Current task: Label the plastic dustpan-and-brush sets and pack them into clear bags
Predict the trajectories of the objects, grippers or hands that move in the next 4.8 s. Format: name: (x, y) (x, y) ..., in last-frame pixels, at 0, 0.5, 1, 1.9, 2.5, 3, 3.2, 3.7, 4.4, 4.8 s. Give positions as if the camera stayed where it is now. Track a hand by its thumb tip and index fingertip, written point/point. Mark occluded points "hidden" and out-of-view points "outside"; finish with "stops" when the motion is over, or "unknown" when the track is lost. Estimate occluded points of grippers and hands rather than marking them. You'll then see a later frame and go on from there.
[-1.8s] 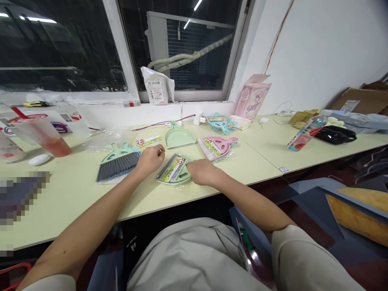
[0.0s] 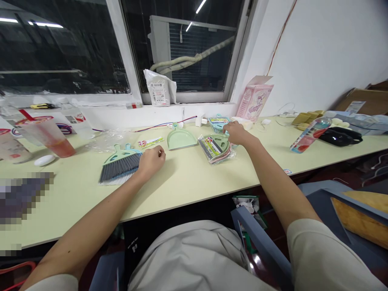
green dustpan: (181, 138) (177, 139) (176, 142) (175, 148) (169, 157) (173, 165) (173, 166) (175, 170) (182, 166) (181, 167)
green brush with gray bristles: (121, 163) (122, 161) (126, 159) (160, 158) (167, 158) (172, 165) (171, 166) (175, 171) (181, 168) (182, 169)
left hand: (161, 153)/(165, 155) (136, 149)/(128, 145) (126, 155)/(119, 150) (152, 143)/(149, 143) (159, 145)/(155, 139) (169, 148)/(166, 152) (169, 149)/(166, 154) (173, 153)/(170, 158) (145, 144)/(141, 146) (148, 145)/(140, 140)
right hand: (231, 138)/(223, 134) (187, 138)/(183, 134) unknown

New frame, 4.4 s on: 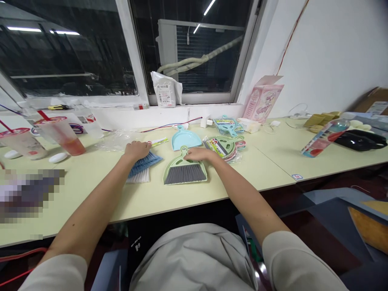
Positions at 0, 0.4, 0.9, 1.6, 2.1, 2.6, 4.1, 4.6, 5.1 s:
yellow-green paper label: (159, 141) (159, 141) (158, 137) (185, 174) (187, 170) (191, 171) (187, 169) stops
left hand: (150, 144)/(147, 146) (153, 145)/(146, 140) (149, 135)/(147, 134) (176, 166)/(169, 168) (177, 164)/(170, 171) (184, 172)/(187, 169) (182, 168)/(185, 157) unknown

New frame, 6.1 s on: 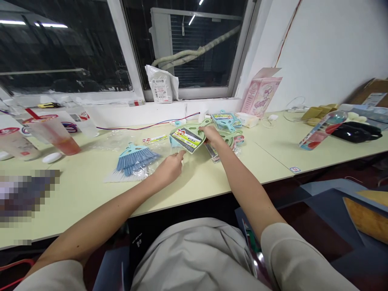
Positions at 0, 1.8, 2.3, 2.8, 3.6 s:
clear plastic bag: (155, 165) (166, 164) (166, 164) (171, 165) (165, 157)
clear plastic bag: (144, 167) (99, 116) (114, 140) stops
left hand: (180, 162)/(187, 155) (117, 121)/(117, 116) (151, 139)/(151, 141) (182, 161)/(180, 151) (172, 142)/(173, 137)

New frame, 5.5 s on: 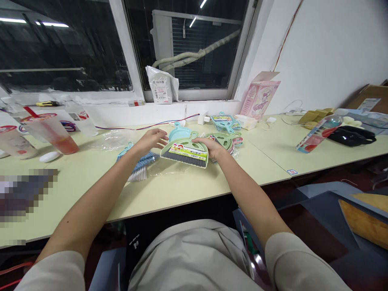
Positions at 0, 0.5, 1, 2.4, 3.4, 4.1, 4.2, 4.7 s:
green dustpan: (186, 150) (192, 168) (184, 142) stops
green brush with gray bristles: (186, 152) (192, 170) (186, 142) stops
yellow-green paper label: (188, 151) (194, 169) (187, 140) (211, 134) (194, 142) (198, 139) (197, 135) (190, 140)
left hand: (168, 134)/(167, 135) (184, 145)/(182, 147) (165, 137)/(165, 136) (162, 137)/(162, 135) (166, 140)/(167, 138) stops
right hand: (190, 142)/(189, 143) (183, 150)/(180, 153) (202, 125)/(192, 134) (205, 134)/(208, 130) (197, 136)/(197, 133) (202, 133)/(198, 131) (202, 131)/(199, 129) (195, 136)/(191, 135)

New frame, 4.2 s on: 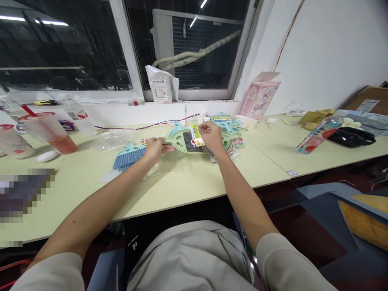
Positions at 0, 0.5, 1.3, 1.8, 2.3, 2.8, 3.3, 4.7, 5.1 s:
green dustpan: (186, 141) (184, 141) (185, 140) (185, 137) (198, 136) (198, 139) (198, 141) hidden (196, 143)
green brush with gray bristles: (186, 141) (184, 141) (185, 140) (186, 136) (199, 136) (198, 138) (198, 140) hidden (197, 143)
yellow-green paper label: (196, 135) (190, 140) (189, 139) (189, 135) (202, 135) (201, 137) (202, 139) hidden (200, 142)
clear plastic bag: (165, 166) (165, 166) (165, 166) (165, 166) (165, 166) (171, 166) (169, 167) (168, 160) (171, 160)
left hand: (166, 141)/(167, 139) (168, 141)/(168, 139) (166, 140)/(166, 138) (163, 136)/(165, 135) (170, 139)/(169, 144) (186, 163)/(183, 163) (175, 159)/(174, 154) (177, 149)/(180, 145) (179, 150)/(182, 147)
right hand: (202, 131)/(198, 130) (195, 136)/(190, 135) (198, 134)/(193, 135) (196, 132)/(192, 133) (207, 135)/(203, 133) (206, 138)/(203, 136) (207, 140)/(205, 138) unknown

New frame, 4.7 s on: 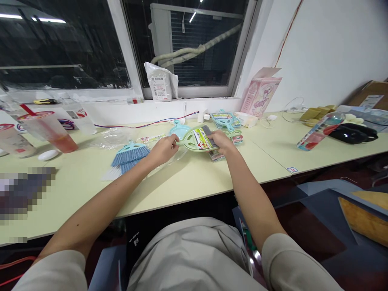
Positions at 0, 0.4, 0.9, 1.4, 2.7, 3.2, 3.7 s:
green dustpan: hidden (196, 141) (190, 144) (188, 146) (184, 145) stops
green brush with gray bristles: hidden (197, 140) (191, 143) (190, 145) (185, 145) stops
yellow-green paper label: hidden (200, 140) (192, 143) stops
clear plastic bag: (168, 158) (171, 158) (175, 156) (178, 155) (175, 148) (177, 147) (178, 146)
left hand: (177, 146)/(179, 143) (179, 148)/(181, 144) (179, 146)/(180, 143) (180, 147)/(181, 145) (156, 135)/(151, 132) (166, 146)/(162, 144) (160, 140)/(162, 140)

